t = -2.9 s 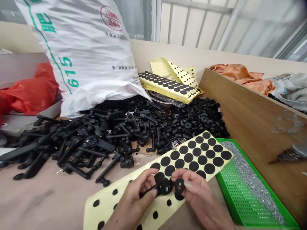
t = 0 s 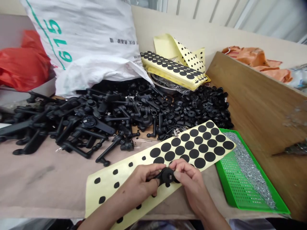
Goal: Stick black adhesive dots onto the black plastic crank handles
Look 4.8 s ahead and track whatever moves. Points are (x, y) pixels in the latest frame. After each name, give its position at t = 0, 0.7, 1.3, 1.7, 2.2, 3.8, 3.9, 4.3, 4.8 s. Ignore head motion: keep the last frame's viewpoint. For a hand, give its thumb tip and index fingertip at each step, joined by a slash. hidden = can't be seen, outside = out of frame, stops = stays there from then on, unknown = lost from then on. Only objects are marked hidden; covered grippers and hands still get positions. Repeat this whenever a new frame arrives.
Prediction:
yellow sheet of black adhesive dots: (160, 168) (160, 168) (160, 168) (160, 168) (160, 168) (161, 170) (160, 175) stops
black adhesive dot: (159, 161) (159, 161) (159, 161) (159, 161) (159, 161) (159, 161) (159, 161) (159, 161) (157, 167)
left hand: (160, 182)/(170, 169) (164, 174)/(168, 167) (164, 170)/(169, 168) (167, 172)/(170, 170) (167, 176)/(167, 170) unknown
right hand: (174, 173)/(178, 178) (174, 173)/(177, 178) (173, 173)/(177, 178) (172, 175)/(176, 180) (170, 181)/(174, 186) (166, 162)/(161, 161) (166, 165)/(161, 165) (166, 169)/(160, 170) (166, 166)/(162, 169)

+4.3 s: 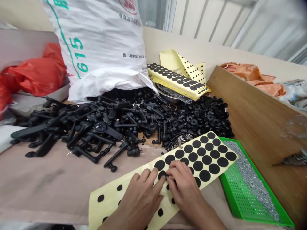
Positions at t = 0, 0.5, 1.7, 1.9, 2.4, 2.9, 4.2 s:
black plastic crank handle: (133, 149) (133, 149) (133, 149) (131, 143) (149, 162) (144, 145) (161, 182)
black adhesive dot: (162, 175) (162, 174) (162, 188) (164, 185) (174, 175) (186, 171) (172, 176)
left hand: (158, 190)/(163, 179) (160, 190)/(165, 178) (134, 163)/(140, 157) (138, 154)/(142, 146) (145, 167)/(155, 158) (147, 143)/(145, 137) (164, 180)/(169, 167)
right hand: (172, 176)/(165, 177) (171, 172)/(167, 175) (172, 186)/(170, 189) (173, 183)/(171, 187) (180, 174)/(182, 179) (192, 170)/(192, 174) (178, 176)/(181, 179)

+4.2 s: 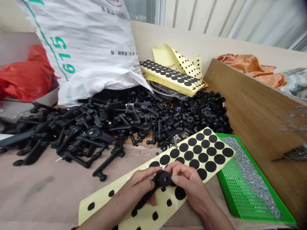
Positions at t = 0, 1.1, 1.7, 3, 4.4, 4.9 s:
yellow sheet of black adhesive dots: (160, 181) (160, 181) (160, 181) (160, 181) (166, 193) (162, 193)
black plastic crank handle: (156, 185) (156, 186) (159, 182) (120, 217) hidden hidden
black adhesive dot: (165, 179) (164, 179) (163, 179) (128, 210) hidden hidden
left hand: (157, 183)/(164, 169) (159, 175)/(164, 169) (161, 179)/(164, 171) (121, 215)/(129, 199) (185, 162)/(187, 163) (142, 197)/(152, 187)
right hand: (172, 178)/(175, 181) (169, 179)/(172, 182) (168, 179)/(172, 183) (168, 178)/(165, 181) outside (169, 183)/(162, 179)

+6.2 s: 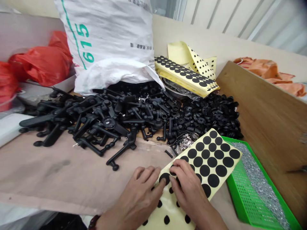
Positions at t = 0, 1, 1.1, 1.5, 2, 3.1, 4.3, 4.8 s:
yellow sheet of black adhesive dots: (170, 192) (178, 190) stops
black plastic crank handle: (121, 153) (139, 157) (144, 162) (161, 171) (163, 176) (167, 182) (171, 175) (168, 185)
black adhesive dot: (165, 178) (178, 179) (187, 180) (184, 173) (190, 176) (178, 179) (182, 174) (179, 186)
left hand: (158, 188)/(165, 183) (136, 160)/(140, 153) (144, 164)/(149, 156) (166, 177)/(165, 161) (168, 184)/(171, 169) (167, 172)/(175, 170) (176, 173)/(175, 169) unknown
right hand: (174, 177)/(168, 174) (181, 178)/(182, 183) (186, 175)/(187, 180) (185, 173)/(182, 174) (188, 174)/(187, 177) (179, 177)/(181, 183) (193, 176)/(184, 178) (179, 181)/(167, 177)

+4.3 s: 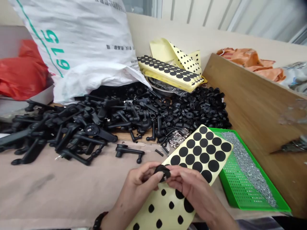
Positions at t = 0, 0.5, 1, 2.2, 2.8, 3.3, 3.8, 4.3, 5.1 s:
yellow sheet of black adhesive dots: (166, 189) (166, 189) (174, 190) (160, 190) (159, 191) (160, 188) stops
black plastic crank handle: (159, 174) (154, 184) hidden hidden hidden hidden hidden hidden hidden
black plastic crank handle: (129, 151) (129, 151) (129, 151) (129, 151) (129, 151) (120, 144) (154, 171) (159, 173) (159, 174)
black adhesive dot: (163, 171) (157, 183) hidden hidden hidden hidden hidden hidden hidden
black adhesive dot: (160, 171) (160, 171) (160, 171) (160, 171) (156, 174) (159, 183) (166, 171) (165, 171) (164, 172)
right hand: (179, 171)/(170, 174) (164, 178)/(153, 176) (165, 174)/(163, 166) (168, 173)/(162, 177) (166, 173)/(166, 181) (168, 178)/(168, 184) (173, 170)/(176, 175) (173, 170)/(176, 175) (171, 171)/(173, 176)

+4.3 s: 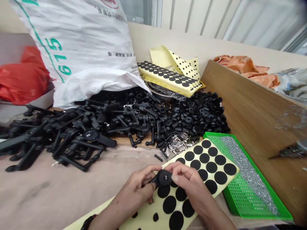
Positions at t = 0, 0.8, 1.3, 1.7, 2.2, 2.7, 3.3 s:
yellow sheet of black adhesive dots: (160, 194) (160, 194) (160, 194) (160, 194) (160, 194) (155, 217) (153, 200)
black plastic crank handle: (159, 180) (159, 180) (159, 182) (158, 180) (152, 185) outside hidden
black adhesive dot: (165, 178) (163, 179) (161, 180) (161, 179) (154, 186) outside hidden
left hand: (160, 181)/(164, 170) (159, 180)/(164, 171) (163, 178)/(166, 173) (161, 179)/(163, 174) (155, 184)/(157, 176) outside (160, 218)/(164, 203)
right hand: (173, 177)/(176, 182) (171, 177)/(173, 183) (168, 180)/(171, 185) (172, 175)/(167, 179) (166, 177)/(160, 171) (155, 217)/(146, 201) (172, 186)/(165, 179)

